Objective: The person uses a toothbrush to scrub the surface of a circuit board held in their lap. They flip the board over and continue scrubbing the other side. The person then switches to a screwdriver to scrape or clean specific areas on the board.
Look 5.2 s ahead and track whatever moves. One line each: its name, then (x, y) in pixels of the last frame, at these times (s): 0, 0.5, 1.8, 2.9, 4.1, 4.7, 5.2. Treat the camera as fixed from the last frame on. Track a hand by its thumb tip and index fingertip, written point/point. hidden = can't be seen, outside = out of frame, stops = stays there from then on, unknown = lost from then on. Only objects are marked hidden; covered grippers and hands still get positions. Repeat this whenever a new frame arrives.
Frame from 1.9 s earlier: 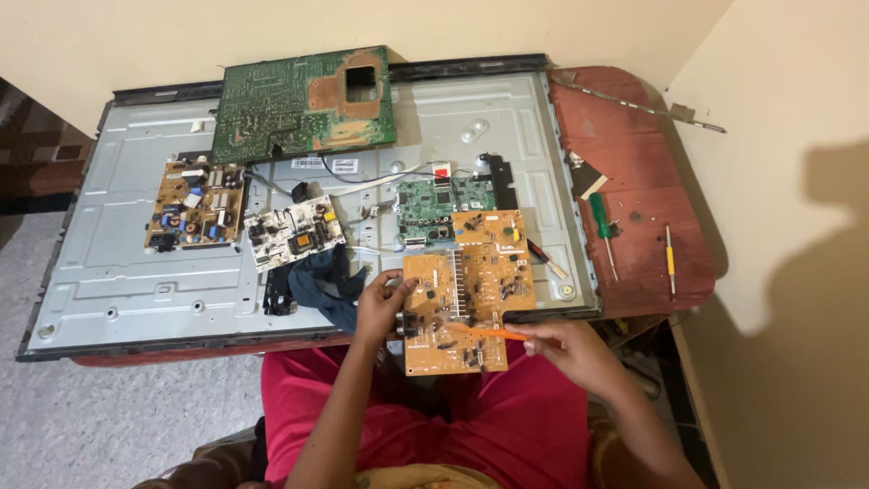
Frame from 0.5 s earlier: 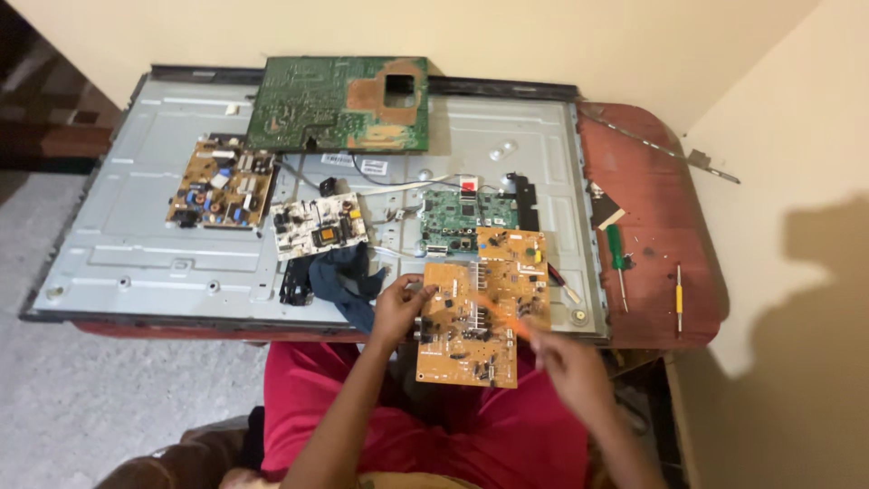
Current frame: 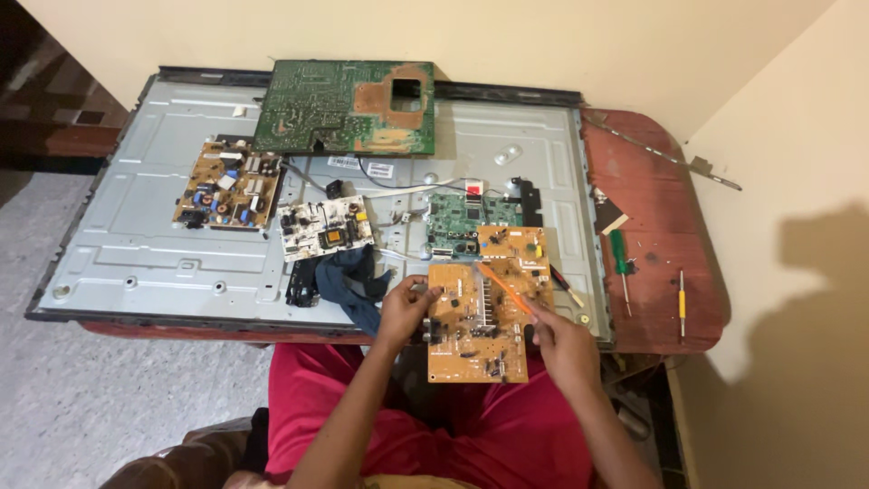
orange toothbrush: (513, 296) (516, 300) (537, 324) (556, 336) (585, 344) (544, 369) (545, 365)
right hand: (539, 324)/(529, 295) (542, 327)/(529, 304) (556, 355)/(548, 329) (567, 359)/(561, 335) (612, 359)/(600, 343) (570, 378)/(553, 363) (574, 378)/(557, 364)

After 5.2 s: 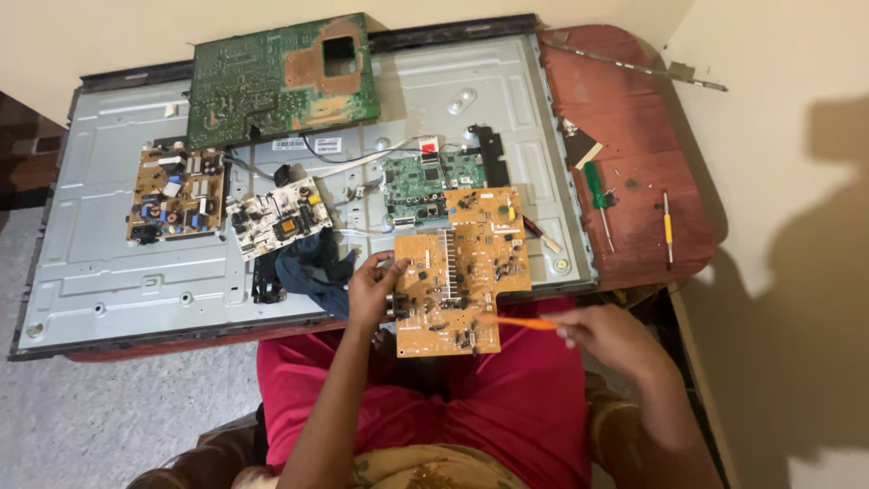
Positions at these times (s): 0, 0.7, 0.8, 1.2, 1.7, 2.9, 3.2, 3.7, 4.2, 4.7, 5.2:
orange toothbrush: (530, 323) (534, 315) (508, 319) (523, 317) (503, 324) (497, 328) (498, 322) (552, 291) (593, 248) (528, 274) (533, 278)
right hand: (560, 332)/(542, 320) (562, 322)/(547, 309) (540, 327)/(526, 313) (550, 324)/(540, 315) (534, 332)/(521, 319) (527, 337)/(521, 332) (529, 331)/(527, 324) (578, 302)/(572, 292) (616, 275)/(612, 265) (558, 298)/(551, 280) (563, 298)/(556, 284)

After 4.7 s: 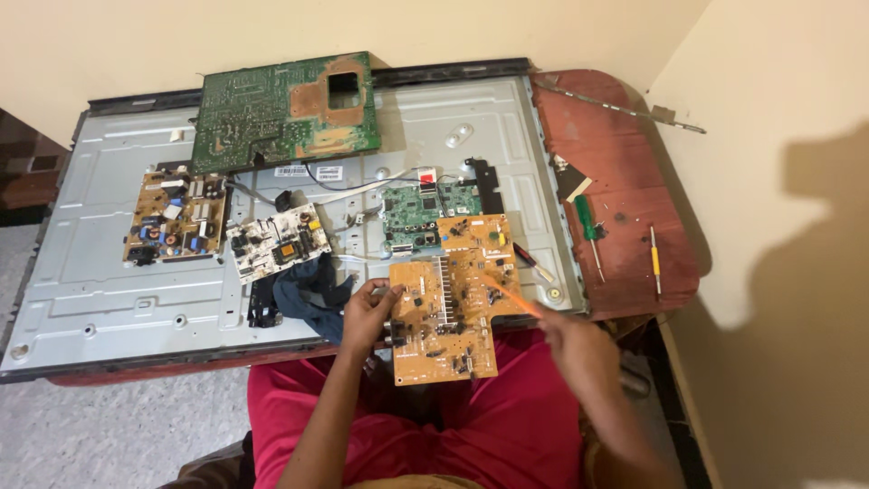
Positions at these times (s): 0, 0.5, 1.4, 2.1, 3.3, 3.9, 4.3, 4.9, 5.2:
orange toothbrush: (520, 300) (525, 303) (558, 314) (488, 325) (525, 303) (495, 288) (507, 286) (484, 259) (488, 260)
right hand: (550, 324)/(543, 306) (554, 323)/(548, 310) (579, 331)/(569, 316) (513, 361)/(495, 319) (540, 331)/(530, 301) (527, 329)/(506, 294) (530, 299)/(508, 270) (514, 296)/(495, 265) (520, 293)/(506, 269)

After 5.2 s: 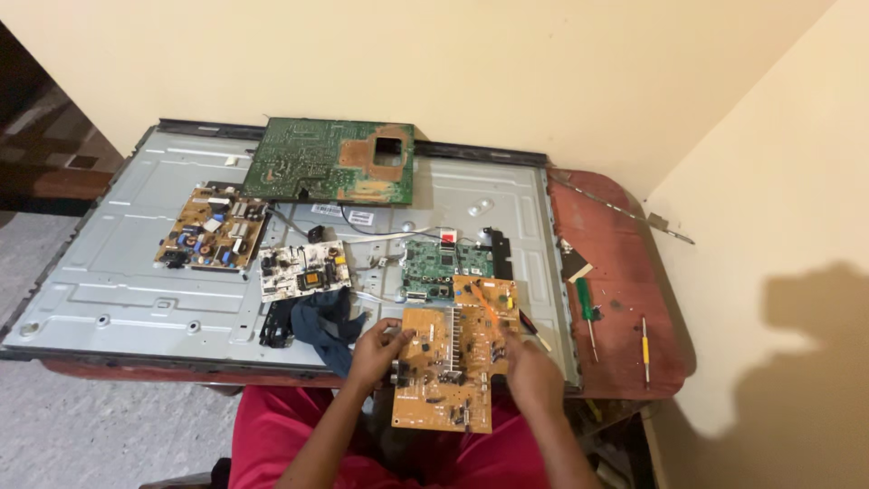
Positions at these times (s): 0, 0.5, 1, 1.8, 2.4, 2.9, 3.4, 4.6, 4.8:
orange toothbrush: (493, 315) (474, 322) (482, 324) (491, 364) (478, 367) (496, 341) (522, 353) (494, 355) (534, 344)
right hand: (519, 351)/(508, 327) (485, 337)/(479, 316) (498, 358)/(493, 335) (500, 410)/(500, 377) (486, 406)/(487, 376) (501, 371)/(503, 345) (535, 384)/(529, 354) (533, 385)/(512, 351) (556, 378)/(540, 347)

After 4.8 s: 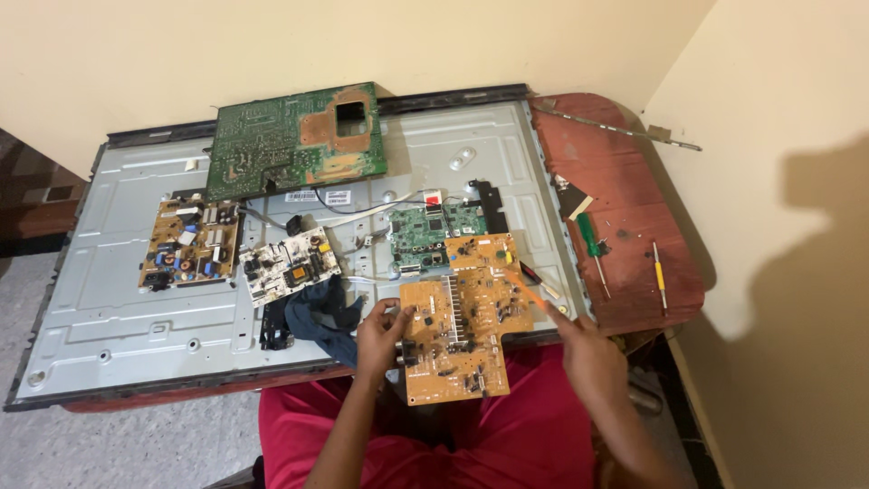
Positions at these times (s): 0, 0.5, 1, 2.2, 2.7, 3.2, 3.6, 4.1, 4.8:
orange toothbrush: (539, 303) (519, 329) (533, 350) (504, 359) (496, 351) (509, 353) (496, 370) (470, 345) (466, 382)
right hand: (566, 335)/(546, 305) (551, 354)/(539, 332) (563, 368)/(538, 343) (547, 369)/(519, 348) (541, 355)/(513, 342) (539, 361)/(518, 345) (537, 379)/(511, 364) (509, 379)/(490, 354) (469, 411)/(461, 372)

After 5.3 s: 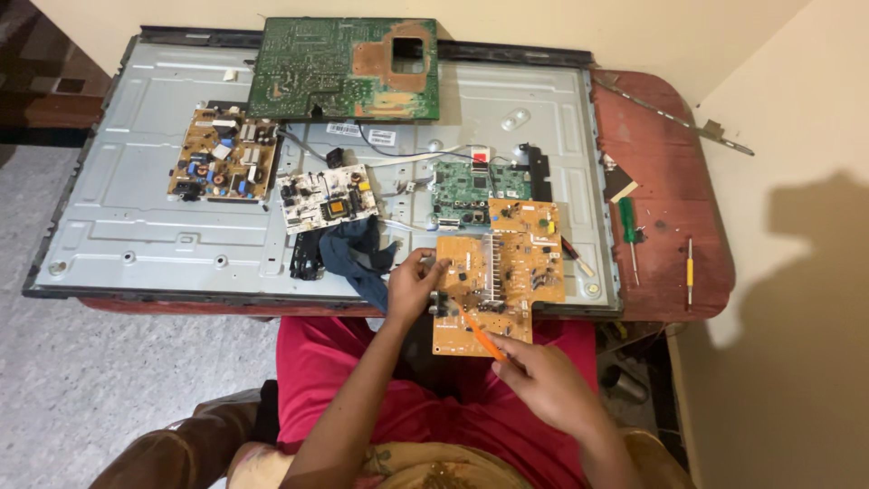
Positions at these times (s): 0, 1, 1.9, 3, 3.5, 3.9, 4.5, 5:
orange toothbrush: (486, 341) (486, 348) (475, 290) (466, 289) (468, 284) (461, 275) (457, 272) (466, 300)
right hand: (493, 366)/(488, 335) (500, 375)/(489, 336) (481, 334)/(480, 293) (465, 336)/(475, 289) (464, 338)/(472, 291) (462, 328)/(471, 285) (464, 312)/(469, 272) (480, 351)/(481, 310)

